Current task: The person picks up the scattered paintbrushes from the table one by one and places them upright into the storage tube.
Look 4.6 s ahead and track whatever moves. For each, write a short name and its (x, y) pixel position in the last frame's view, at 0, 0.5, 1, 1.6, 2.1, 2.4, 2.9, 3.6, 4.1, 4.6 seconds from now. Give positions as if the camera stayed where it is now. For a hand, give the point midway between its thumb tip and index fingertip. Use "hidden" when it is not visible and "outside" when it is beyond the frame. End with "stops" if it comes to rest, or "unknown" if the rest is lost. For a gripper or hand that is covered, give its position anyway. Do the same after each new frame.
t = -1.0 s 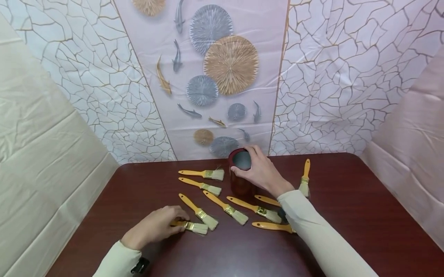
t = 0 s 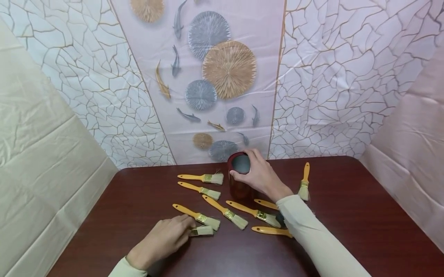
yellow-handled paintbrush: (189, 232) (195, 210) (197, 185) (213, 158) (221, 138) (233, 140) (241, 163) (242, 169) stops
left hand: (197, 228) (203, 208) (208, 178) (217, 148) (226, 126) (238, 127) (243, 150) (242, 147) (218, 165) (202, 208)

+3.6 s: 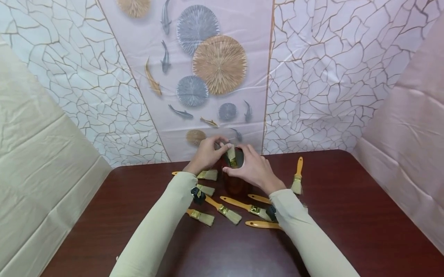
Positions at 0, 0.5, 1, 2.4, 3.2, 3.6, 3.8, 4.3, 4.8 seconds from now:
yellow-handled paintbrush: (191, 213) (191, 213) (190, 212) (184, 224) (195, 179) (210, 142) (219, 136) (234, 144) (240, 162)
left hand: (235, 143) (210, 162) (196, 204) (199, 217) (206, 170) (219, 134) (227, 129) (239, 131) (247, 151)

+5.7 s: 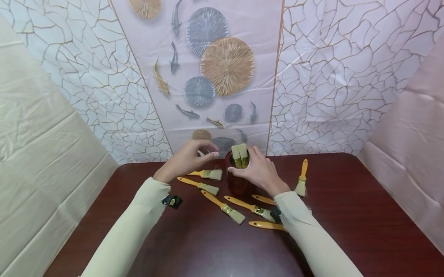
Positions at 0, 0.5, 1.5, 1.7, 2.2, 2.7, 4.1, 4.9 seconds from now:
yellow-handled paintbrush: (223, 206) (223, 206) (205, 217) (205, 217) (208, 220) (209, 211) (218, 130) (236, 142)
left hand: (224, 155) (222, 192) (212, 216) (215, 211) (223, 215) (222, 204) (226, 120) (242, 129)

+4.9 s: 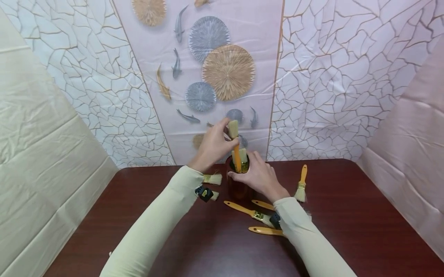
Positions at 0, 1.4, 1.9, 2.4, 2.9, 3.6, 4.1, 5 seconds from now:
yellow-handled paintbrush: (236, 146) (237, 168) stops
yellow-handled paintbrush: (213, 195) (213, 195) (213, 195) (199, 188) (200, 191) (202, 196) (204, 200) (210, 150)
left hand: (242, 134) (236, 154) (216, 158) (205, 182) (207, 192) (213, 194) (214, 196) (215, 147)

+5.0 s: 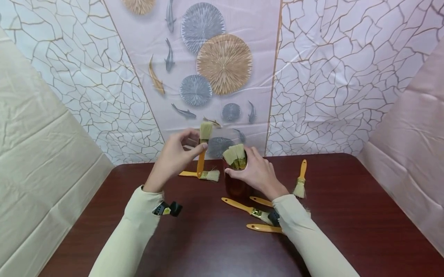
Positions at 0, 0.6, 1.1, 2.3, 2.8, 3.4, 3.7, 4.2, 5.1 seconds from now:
yellow-handled paintbrush: (203, 148) (223, 127) (237, 143) (237, 163) stops
yellow-handled paintbrush: (248, 209) (248, 209) (248, 209) (248, 209) (248, 209) (248, 210) (248, 209) (213, 211) (211, 213)
left hand: (211, 144) (228, 117) (240, 130) (240, 149) (229, 149) (234, 200) (230, 201) (199, 210) (225, 213)

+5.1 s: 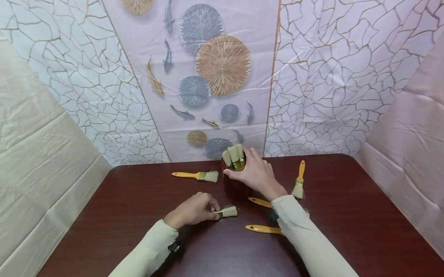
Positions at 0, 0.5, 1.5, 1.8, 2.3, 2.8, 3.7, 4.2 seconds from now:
yellow-handled paintbrush: (210, 214) (210, 197) (233, 135) (239, 149) (240, 164) stops
left hand: (224, 214) (220, 194) (238, 125) (244, 139) (246, 151) (247, 146) (204, 170) (206, 179)

